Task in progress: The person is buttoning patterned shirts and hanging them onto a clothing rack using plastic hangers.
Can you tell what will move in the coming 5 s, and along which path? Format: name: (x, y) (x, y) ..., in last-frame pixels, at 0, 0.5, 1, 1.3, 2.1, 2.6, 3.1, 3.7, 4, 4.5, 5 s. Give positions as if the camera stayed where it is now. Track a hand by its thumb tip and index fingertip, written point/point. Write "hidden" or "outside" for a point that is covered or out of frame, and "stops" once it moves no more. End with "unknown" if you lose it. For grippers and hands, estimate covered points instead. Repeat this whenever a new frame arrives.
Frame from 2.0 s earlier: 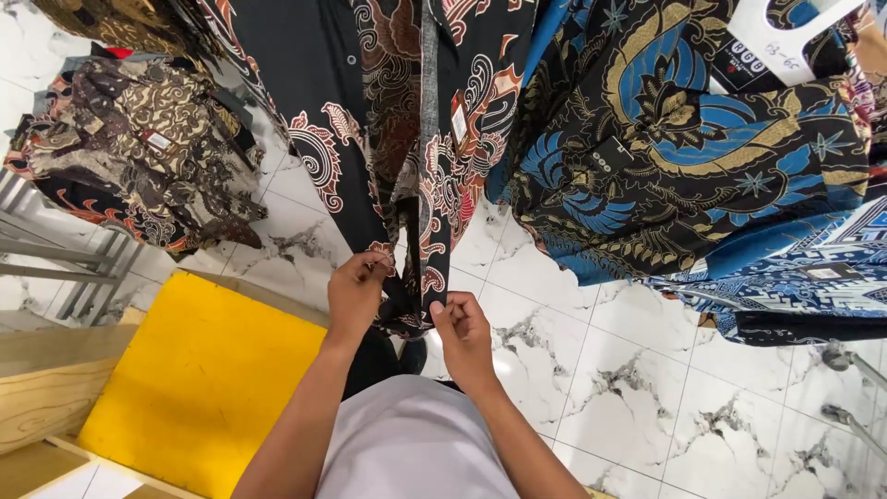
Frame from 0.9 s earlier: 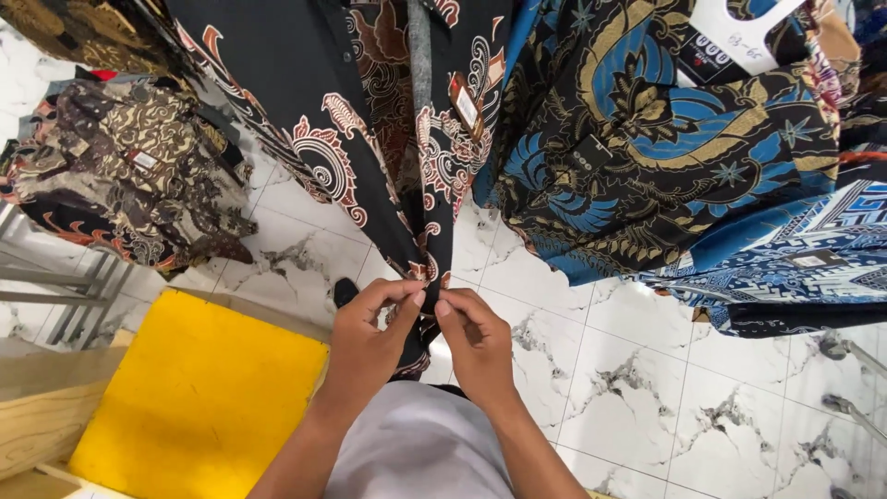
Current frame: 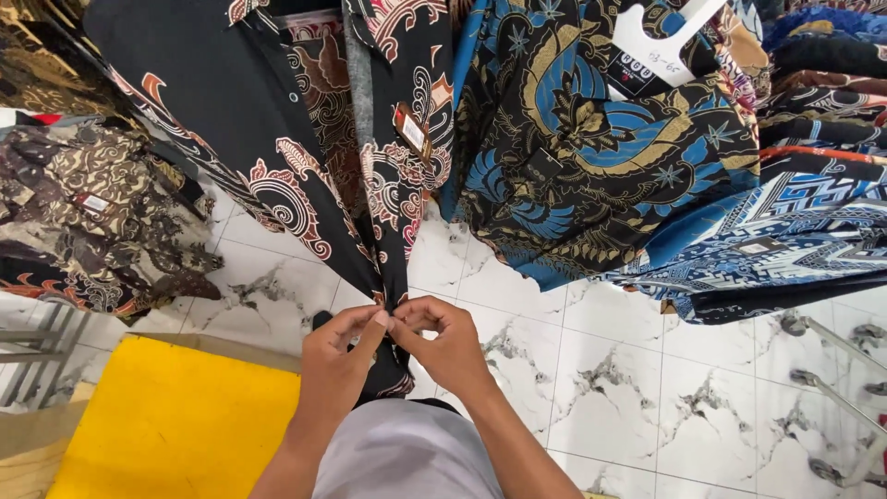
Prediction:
black batik shirt with red and cream pattern on a clear hanger: (333, 152) (336, 157) (324, 153) (309, 146) (285, 125) (293, 128) (274, 119) stops
left hand: (384, 317)/(390, 315) (380, 302)/(381, 305) (367, 315)/(372, 322) (357, 316)/(360, 319) (294, 222)/(288, 218) (312, 216)/(315, 219) (292, 233)/(301, 236) (291, 243)/(305, 245) (303, 243)/(307, 242) (301, 246)/(314, 243) (307, 257)/(320, 255)
right hand: (386, 321)/(392, 322) (397, 308)/(398, 308) (390, 315)/(384, 309) (352, 264)/(360, 257) (346, 289)/(344, 294) (323, 284)/(328, 290) (322, 248)/(324, 253) (325, 267)/(331, 261) (316, 257)/(322, 252) (319, 257)/(319, 253) (327, 224)/(329, 210)

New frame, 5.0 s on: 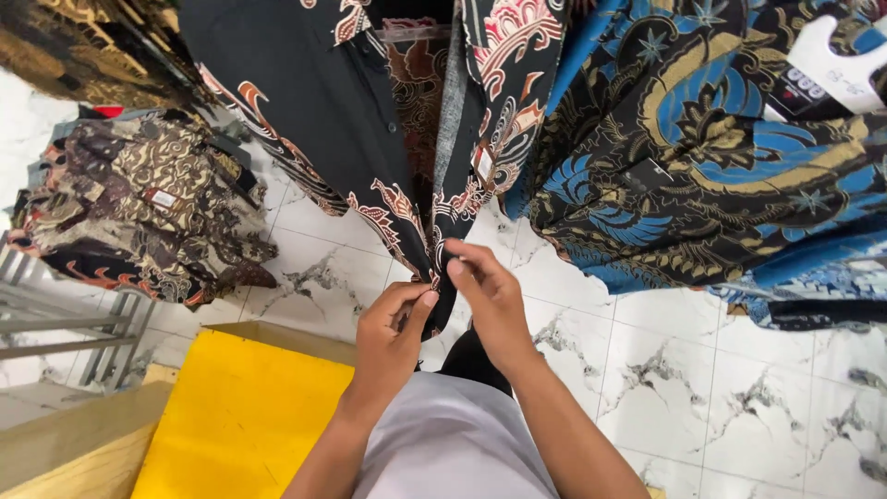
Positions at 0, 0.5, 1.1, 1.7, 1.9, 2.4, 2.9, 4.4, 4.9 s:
black batik shirt with red and cream pattern on a clear hanger: (399, 152) (429, 134) (453, 108) (468, 99) (483, 95) (476, 99) (454, 106) (403, 105) (391, 102)
left hand: (428, 294)/(437, 289) (469, 281)/(475, 275) (474, 199)/(472, 194) (470, 159)/(468, 158) (507, 151)/(508, 148) (522, 172)/(521, 168) (512, 192)/(506, 181) (421, 208)/(426, 201) (410, 210)/(414, 203)
right hand: (452, 262)/(446, 241) (481, 203)/(491, 216) (525, 212)/(518, 220) (554, 202)/(541, 204) (551, 192)/(541, 197) (528, 190)/(517, 187) (515, 214)/(502, 197) (436, 219)/(430, 209) (450, 152)/(458, 135)

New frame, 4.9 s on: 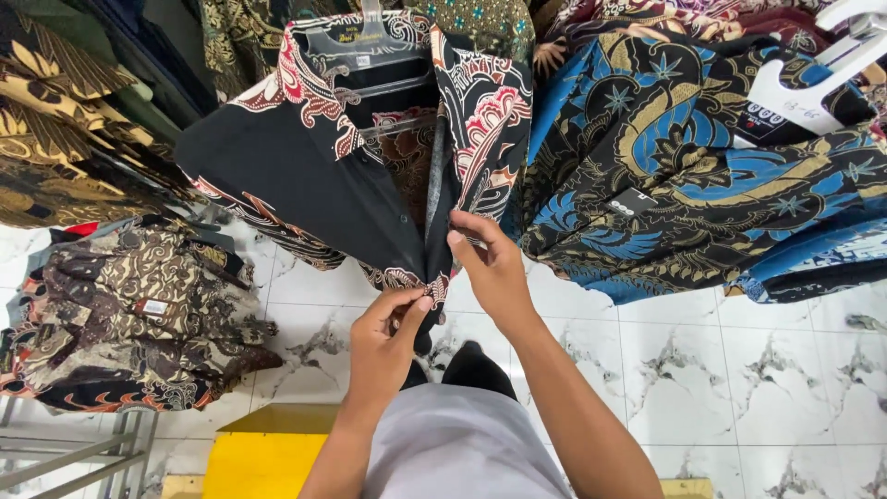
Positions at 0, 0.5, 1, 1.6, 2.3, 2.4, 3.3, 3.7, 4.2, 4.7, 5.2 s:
black batik shirt with red and cream pattern on a clear hanger: (388, 201) (401, 199) (412, 192) (430, 178) (408, 166) (411, 156) (386, 157) (367, 157) (355, 163) stops
left hand: (427, 301)/(429, 291) (444, 291)/(446, 286) (470, 269)/(470, 267) (486, 246)/(484, 241) (447, 209)/(448, 201) (425, 183)/(419, 174) (419, 193)/(418, 193) (399, 195)/(399, 195) (377, 208)/(380, 211) (385, 211)/(388, 212) (391, 218)/(395, 208)
right hand: (452, 236)/(454, 214) (452, 219)/(450, 227) (487, 191)/(487, 206) (510, 208)/(504, 192) (504, 214)/(496, 218) (501, 215)/(491, 223) (440, 198)/(432, 210) (412, 211)/(409, 215) (393, 222)/(398, 226) (406, 230)/(398, 228) (402, 228)/(410, 224)

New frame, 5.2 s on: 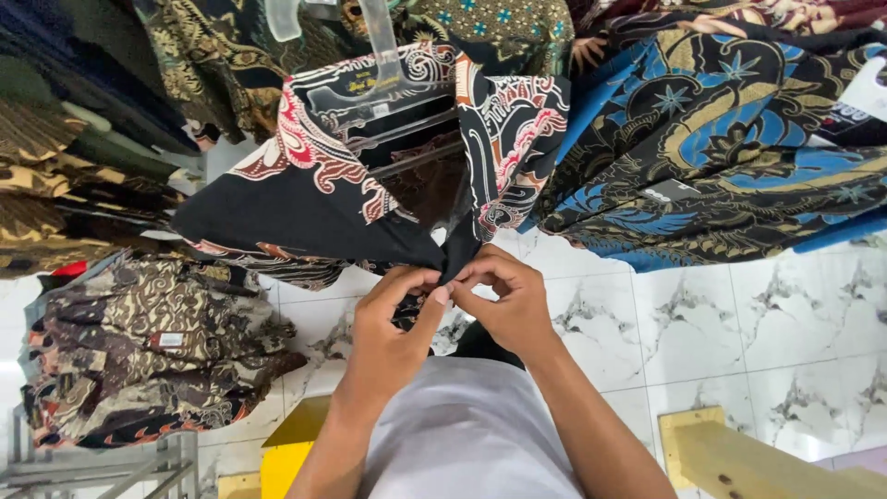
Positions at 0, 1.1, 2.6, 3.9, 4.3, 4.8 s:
black batik shirt with red and cream pattern on a clear hanger: (388, 229) (445, 234) (452, 189) (412, 177) (408, 172) (403, 176)
left hand: (442, 290)/(443, 275) (498, 268)/(493, 257) (450, 188)/(451, 189) (436, 221)/(442, 199) (427, 221)/(429, 204) (421, 212)/(426, 195)
right hand: (447, 285)/(456, 280) (509, 259)/(504, 258) (497, 221)/(497, 223) (441, 206)/(444, 203) (433, 204)/(439, 202) (433, 202)/(439, 205)

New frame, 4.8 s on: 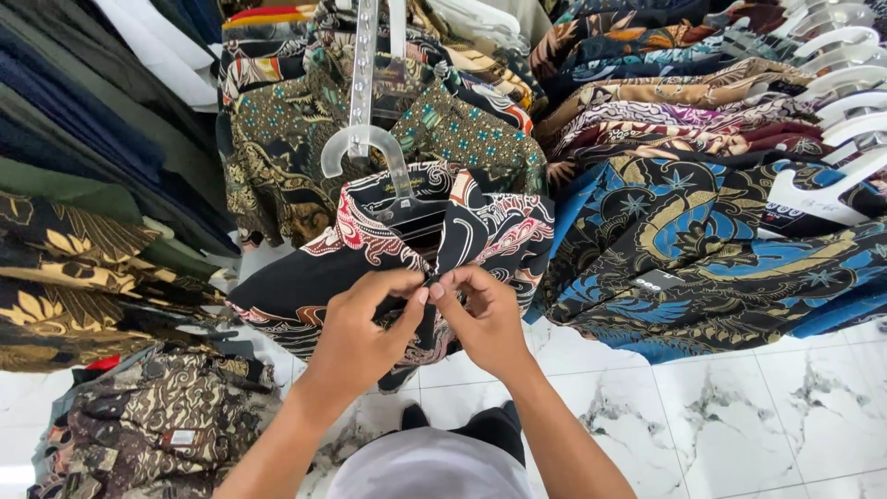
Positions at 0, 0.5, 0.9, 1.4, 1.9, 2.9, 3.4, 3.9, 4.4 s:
black batik shirt with red and cream pattern on a clear hanger: (409, 266) (407, 261) (405, 272) (401, 274) (398, 282) (387, 265) (379, 268) (382, 279) (390, 274)
left hand: (422, 294)/(426, 280) (418, 288)/(429, 286) (416, 284)/(426, 283) (422, 288)/(426, 286) (410, 281)/(416, 290) (265, 258)/(242, 242) (238, 279)/(241, 284) (313, 319)/(292, 344) (293, 301)/(283, 283)
right hand: (433, 287)/(439, 290) (433, 286)/(431, 288) (435, 292)/(435, 293) (432, 293)/(429, 296) (426, 293)/(425, 293) (500, 224)/(514, 207) (515, 238)/(511, 244) (504, 262)/(501, 262) (510, 274)/(507, 258)

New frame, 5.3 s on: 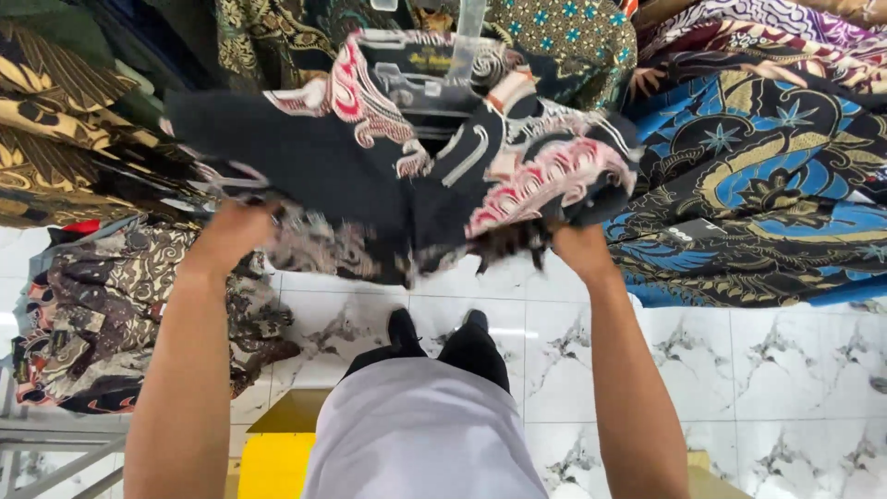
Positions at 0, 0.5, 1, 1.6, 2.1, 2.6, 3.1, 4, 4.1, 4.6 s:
black batik shirt with red and cream pattern on a clear hanger: (409, 187) (398, 188) (420, 180) (518, 210) (573, 233) (591, 247) (566, 246) (553, 234) (562, 237) (627, 249)
left hand: (296, 224)/(284, 208) (347, 329)/(323, 312) (486, 270)/(491, 272) (515, 295)/(516, 284) (564, 341)/(564, 331) (589, 353)/(606, 353) (595, 339)/(587, 328) (630, 310)/(591, 317) (630, 318)/(598, 322) (657, 324)/(623, 319)
right hand: (513, 228)/(522, 217) (521, 274)/(530, 265) (578, 232)/(581, 247) (623, 213)/(611, 218) (651, 222)/(637, 236) (678, 215)/(675, 235) (638, 268)/(629, 281) (644, 251)/(621, 253) (644, 261)/(619, 265) (725, 258)/(722, 281)

